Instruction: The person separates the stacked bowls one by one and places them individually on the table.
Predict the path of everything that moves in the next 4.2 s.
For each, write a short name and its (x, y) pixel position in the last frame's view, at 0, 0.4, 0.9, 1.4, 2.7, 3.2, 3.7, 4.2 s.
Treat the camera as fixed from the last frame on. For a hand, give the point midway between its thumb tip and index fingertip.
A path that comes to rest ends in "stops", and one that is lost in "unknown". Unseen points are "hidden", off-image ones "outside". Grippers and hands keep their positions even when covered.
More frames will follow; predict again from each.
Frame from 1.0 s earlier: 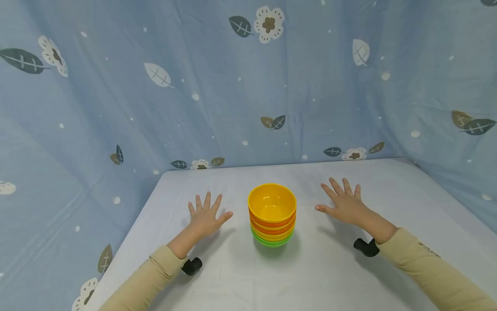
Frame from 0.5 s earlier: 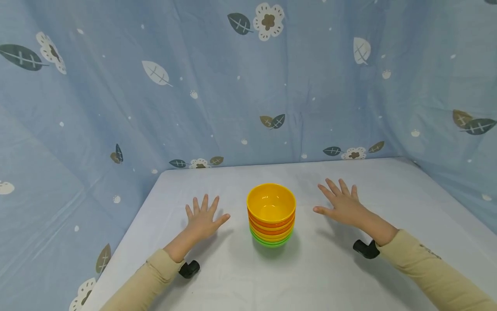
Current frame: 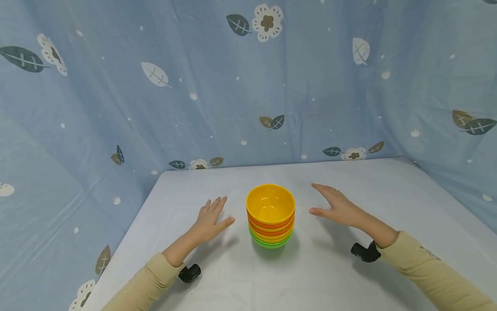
yellow plastic bowl: (270, 205) (270, 205) (270, 205) (270, 205) (270, 204) (272, 201) (279, 192) (288, 183)
left hand: (227, 210) (236, 212) (245, 217) (249, 219) (253, 223) stops
right hand: (311, 198) (304, 197) (294, 198) (284, 202) (278, 204) (280, 200) (287, 191) (296, 182)

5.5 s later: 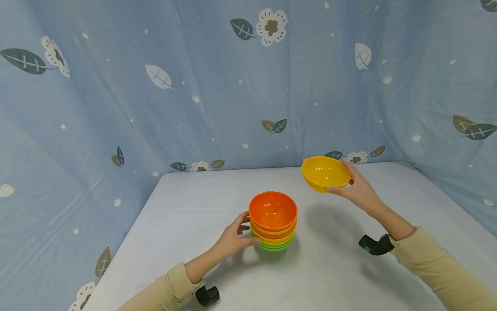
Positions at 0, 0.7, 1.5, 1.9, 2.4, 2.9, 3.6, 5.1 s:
yellow plastic bowl: (325, 174) (342, 176) (353, 178) (356, 181) (357, 183) (359, 185) (360, 187) (364, 188)
right hand: (337, 174) (354, 176) (364, 179) (366, 181) (365, 184) (368, 185) (368, 187) (374, 186)

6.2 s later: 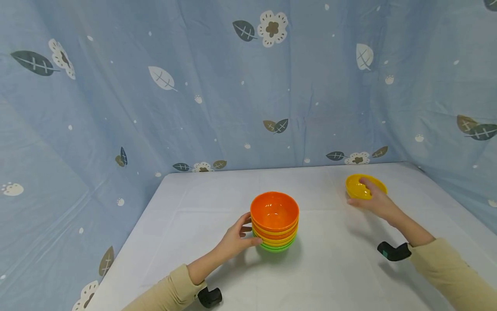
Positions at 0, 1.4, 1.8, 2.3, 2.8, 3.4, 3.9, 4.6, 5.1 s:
orange plastic bowl: (274, 212) (274, 212) (274, 212) (274, 212) (274, 212) (275, 209) (276, 209) (276, 207) (280, 200)
right hand: (355, 189) (319, 196) unknown

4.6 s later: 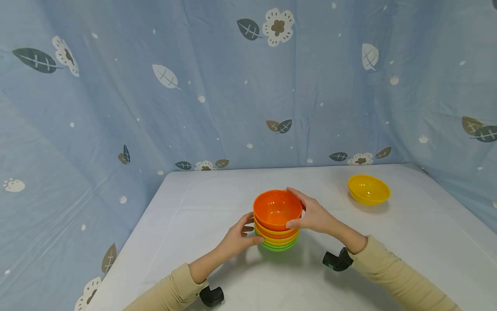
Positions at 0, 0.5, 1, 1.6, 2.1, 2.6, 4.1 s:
orange plastic bowl: (277, 209) (281, 202) (286, 190) (294, 180) (299, 176) (303, 177) (309, 187)
right hand: (284, 206) (289, 199) (294, 189) (302, 176) (307, 173) (311, 174) (316, 184)

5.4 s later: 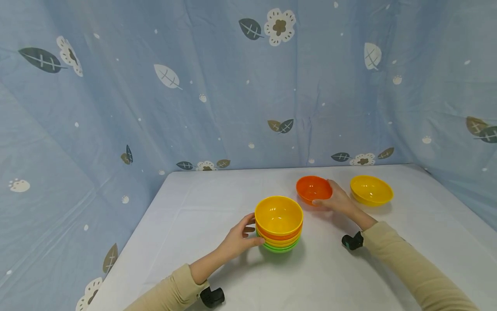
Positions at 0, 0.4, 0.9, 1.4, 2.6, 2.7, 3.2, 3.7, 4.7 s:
left hand: (261, 228) (261, 227) (261, 227) (259, 227) (255, 220) (256, 219) (260, 217) (264, 215) (269, 215)
right hand: (320, 190) (320, 191) (322, 191) (325, 191) (310, 212) (308, 215) (296, 224) unknown

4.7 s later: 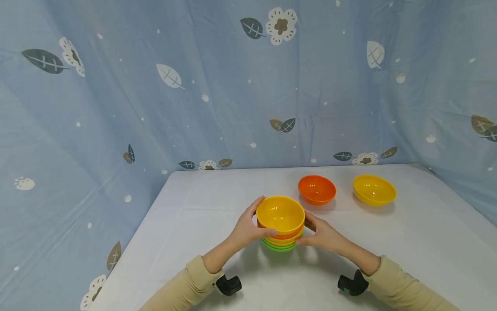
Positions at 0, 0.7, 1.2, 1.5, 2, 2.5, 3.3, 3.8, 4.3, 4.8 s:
yellow plastic bowl: (280, 214) (275, 205) (262, 187) (258, 183) (253, 178) (250, 179) (250, 183) (252, 188) stops
left hand: (270, 214) (264, 202) (251, 187) (247, 183) (241, 178) (241, 178) (242, 182) (243, 186) (242, 189) (242, 190)

